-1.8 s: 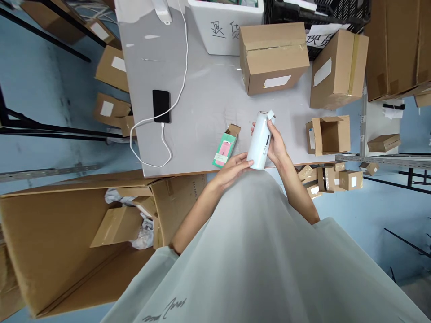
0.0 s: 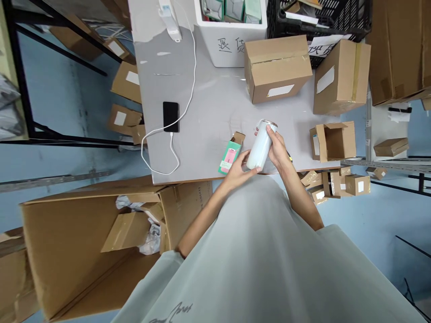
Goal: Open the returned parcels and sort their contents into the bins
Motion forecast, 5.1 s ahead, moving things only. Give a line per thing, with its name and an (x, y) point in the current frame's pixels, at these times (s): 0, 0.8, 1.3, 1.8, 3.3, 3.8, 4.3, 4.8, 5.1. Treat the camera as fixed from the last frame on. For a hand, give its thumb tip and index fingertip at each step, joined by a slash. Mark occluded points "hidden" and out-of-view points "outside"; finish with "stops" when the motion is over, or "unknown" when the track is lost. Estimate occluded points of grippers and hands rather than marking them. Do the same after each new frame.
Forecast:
pale blue bottle: (261, 145) (260, 146) (272, 136) (264, 132) (246, 144) (247, 146) (242, 148) hidden hidden
green and pink product box: (230, 155) (230, 155) (231, 156) (236, 154) (241, 144) stops
left hand: (262, 168)/(255, 151) (253, 163)/(250, 148) (233, 139)/(231, 140) (238, 136)/(237, 139) (237, 148)/(235, 151) (239, 149)/(238, 151) (236, 151)/(237, 148) (239, 157)/(243, 152) (238, 154)/(240, 150)
right hand: (267, 123)/(261, 126) (266, 131)/(269, 128) (283, 126)/(286, 120) (276, 125)/(280, 116) (247, 149)/(242, 137) (243, 150)/(243, 141) (247, 146)/(252, 143) (260, 128)/(257, 135) (243, 143)/(248, 145)

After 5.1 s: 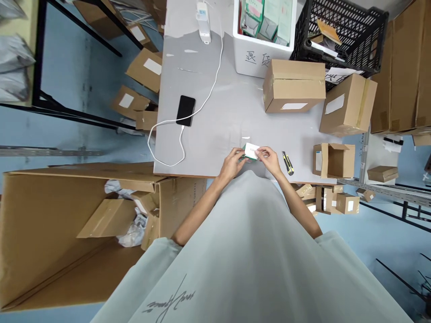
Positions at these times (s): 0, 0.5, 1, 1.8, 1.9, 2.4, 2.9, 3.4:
green and pink product box: (251, 152) (249, 152) (245, 156) (255, 149) (256, 148) (256, 150) (260, 146) (260, 140)
left hand: (247, 159)/(249, 155) (244, 158)/(245, 156) (243, 164)/(243, 162) (239, 134)/(234, 136) (242, 133)/(238, 133) (257, 132)/(250, 132) (257, 134)/(249, 130) (260, 126)/(248, 115)
right hand: (256, 149)/(258, 151) (251, 159)/(252, 155) (249, 165)/(245, 155) (267, 163)/(265, 149) (269, 162)/(267, 151) (274, 163)/(268, 158) (281, 159)/(268, 164) (271, 155)/(267, 147)

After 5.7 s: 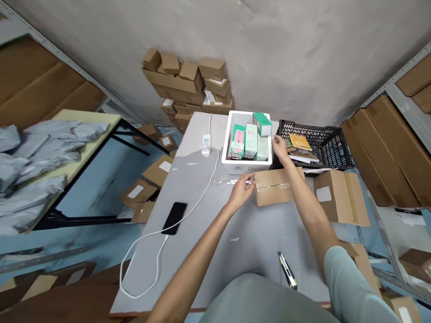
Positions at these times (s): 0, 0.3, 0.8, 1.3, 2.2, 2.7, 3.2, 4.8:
long sealed carton with clear tape: (276, 187) (280, 186) (274, 197) (252, 236) (245, 237) (245, 237) (245, 237) (297, 238)
small open empty carton: (360, 269) (360, 269) (360, 269) (360, 269) (360, 269) (393, 289) outside hidden
left hand: (253, 183)/(256, 176) (258, 205)/(256, 195) (255, 220)/(253, 209) (225, 267)/(222, 250) (335, 265)/(321, 247) (374, 278)/(361, 274) outside (278, 261)/(274, 246)
right hand: (269, 137)/(269, 135) (297, 187)/(298, 183) (298, 211)/(300, 205) (279, 269)/(284, 253) (363, 294)/(376, 293) unknown

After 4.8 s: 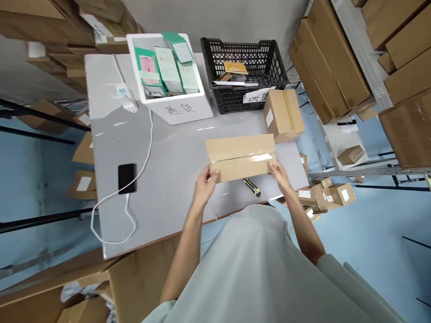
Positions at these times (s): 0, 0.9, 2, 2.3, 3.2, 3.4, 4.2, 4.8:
long sealed carton with clear tape: (241, 157) (296, 151) (221, 163) (198, 178) (202, 188) (202, 180) (200, 180) (206, 198)
left hand: (218, 171)/(218, 165) (305, 175)/(296, 168) (206, 182)/(197, 177) (177, 201)/(170, 192) (165, 203)/(164, 195) (169, 196)/(168, 189) (187, 211)/(174, 201) (170, 208)/(170, 204)
right hand: (269, 163)/(268, 158) (319, 138)/(314, 135) (249, 164)/(248, 155) (223, 189)/(225, 175) (224, 178)/(228, 172) (221, 173)/(225, 169) (221, 195)/(225, 180) (227, 185)/(231, 184)

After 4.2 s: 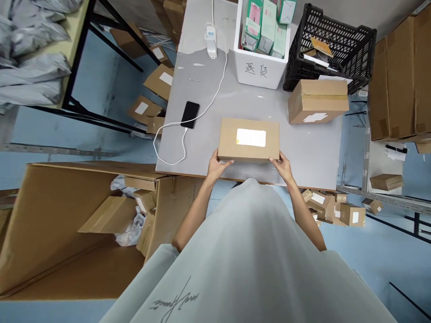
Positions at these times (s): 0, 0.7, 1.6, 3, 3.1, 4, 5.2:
long sealed carton with clear tape: (249, 140) (247, 157) (246, 152) (251, 153) (249, 153) (249, 149) (259, 149)
left hand: (233, 160)/(224, 148) (224, 151)/(221, 149) unknown

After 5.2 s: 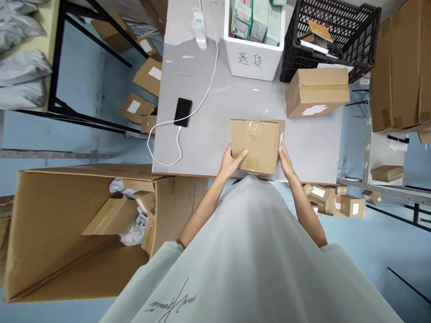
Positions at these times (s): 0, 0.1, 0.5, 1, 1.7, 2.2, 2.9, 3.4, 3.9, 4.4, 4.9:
long sealed carton with clear tape: (257, 146) (262, 144) (250, 130) (250, 127) (251, 139) (246, 133) (251, 145) (251, 145) (250, 132) (252, 146) (251, 155)
left hand: (247, 150)/(242, 141) (248, 151)/(244, 139) (236, 142)/(233, 132) (245, 162)/(233, 140) (236, 147)/(231, 137) (237, 154)/(235, 149) (234, 145)/(233, 145) (233, 154)/(226, 141) (235, 146)/(232, 140) (233, 150)/(235, 152) (231, 163)/(234, 172)
right hand: (280, 147)/(277, 139) (284, 145)/(272, 141) (269, 139)/(264, 130) (260, 159)/(263, 139) (265, 139)/(266, 134) (259, 153)/(260, 145) (269, 144)/(269, 134) (272, 147)/(269, 143) (262, 160)/(266, 141) (266, 138)/(265, 130) (245, 138)/(242, 135)

